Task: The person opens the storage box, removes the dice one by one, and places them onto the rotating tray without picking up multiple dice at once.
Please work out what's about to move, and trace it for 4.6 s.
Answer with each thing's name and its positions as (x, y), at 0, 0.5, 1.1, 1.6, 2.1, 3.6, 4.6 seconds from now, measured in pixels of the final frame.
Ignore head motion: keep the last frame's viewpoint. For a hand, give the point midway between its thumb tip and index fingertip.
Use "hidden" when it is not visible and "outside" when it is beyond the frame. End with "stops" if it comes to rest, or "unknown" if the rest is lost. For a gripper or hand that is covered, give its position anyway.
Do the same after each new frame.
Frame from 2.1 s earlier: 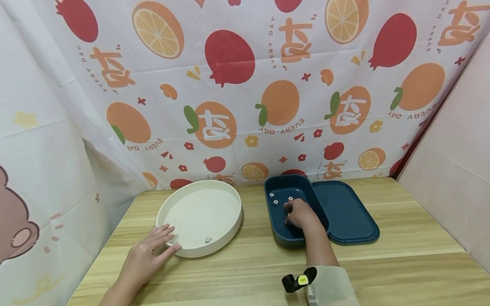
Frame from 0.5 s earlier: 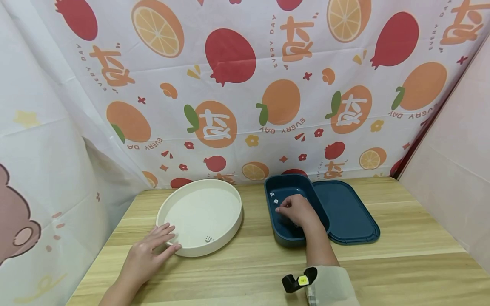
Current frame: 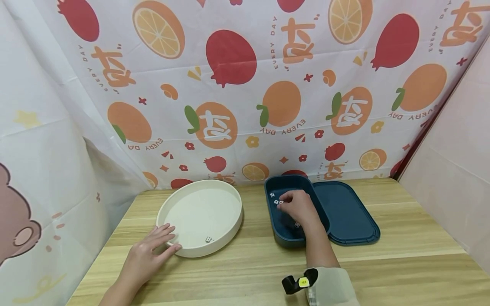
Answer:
small white die: (281, 202) (272, 197) (244, 205) (226, 223) (222, 226) (225, 230) (225, 230)
right hand: (265, 204) (256, 198) (229, 207) (211, 225) (207, 228) (247, 195) (267, 208)

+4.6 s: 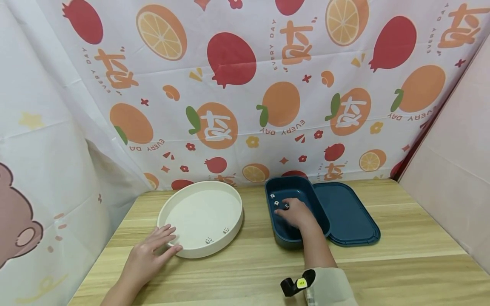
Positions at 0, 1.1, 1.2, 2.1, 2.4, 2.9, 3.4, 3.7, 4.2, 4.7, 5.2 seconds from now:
small white die: (286, 206) hidden hidden hidden (279, 209) (274, 198) (256, 198) (237, 208) (224, 229) (224, 229) hidden
right hand: (266, 207) (270, 222) (270, 223) (265, 215) (264, 211) (259, 200) (240, 200) (221, 211) (207, 232) stops

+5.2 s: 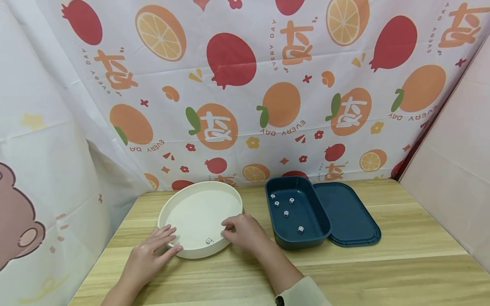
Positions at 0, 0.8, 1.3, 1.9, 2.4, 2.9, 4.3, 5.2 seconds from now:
small white die: (286, 212) (286, 212) (286, 212) hidden hidden hidden (280, 220) (276, 203)
right hand: (208, 231) (210, 229) (230, 209) (260, 193) (267, 205) (264, 216) (265, 223) (261, 205)

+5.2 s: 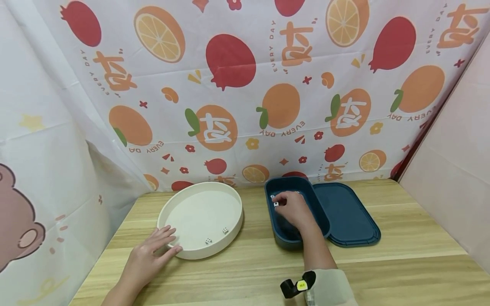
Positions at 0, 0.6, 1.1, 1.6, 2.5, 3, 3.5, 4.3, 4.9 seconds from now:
small white die: (276, 204) (261, 202) (240, 217) (231, 224) (226, 228) (226, 228) hidden hidden hidden
right hand: (261, 205) (245, 204) (224, 218) (215, 225) (208, 229) (208, 229) (208, 227) (211, 227) (240, 203)

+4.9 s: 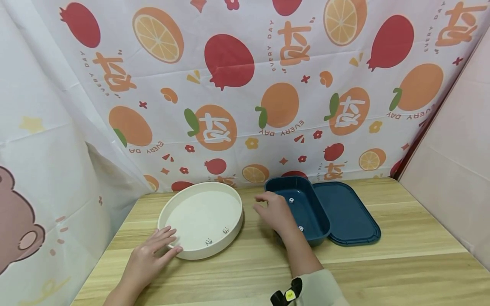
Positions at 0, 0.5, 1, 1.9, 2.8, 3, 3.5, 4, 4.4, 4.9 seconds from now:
small white die: (301, 228) hidden hidden hidden hidden hidden hidden (287, 220) (279, 207) (262, 201)
right hand: (240, 202) (257, 199) (260, 212) (267, 215) (275, 223) (276, 224) (276, 224) (272, 219) (265, 203) (245, 201)

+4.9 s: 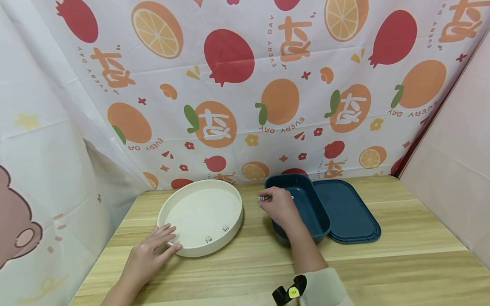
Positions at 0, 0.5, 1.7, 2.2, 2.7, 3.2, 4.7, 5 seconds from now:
small white die: (262, 199) (240, 208) (223, 225) (223, 227) (218, 236) stops
right hand: (245, 200) (224, 210) (206, 228) (206, 228) (207, 227) (228, 204) (275, 199) (281, 198)

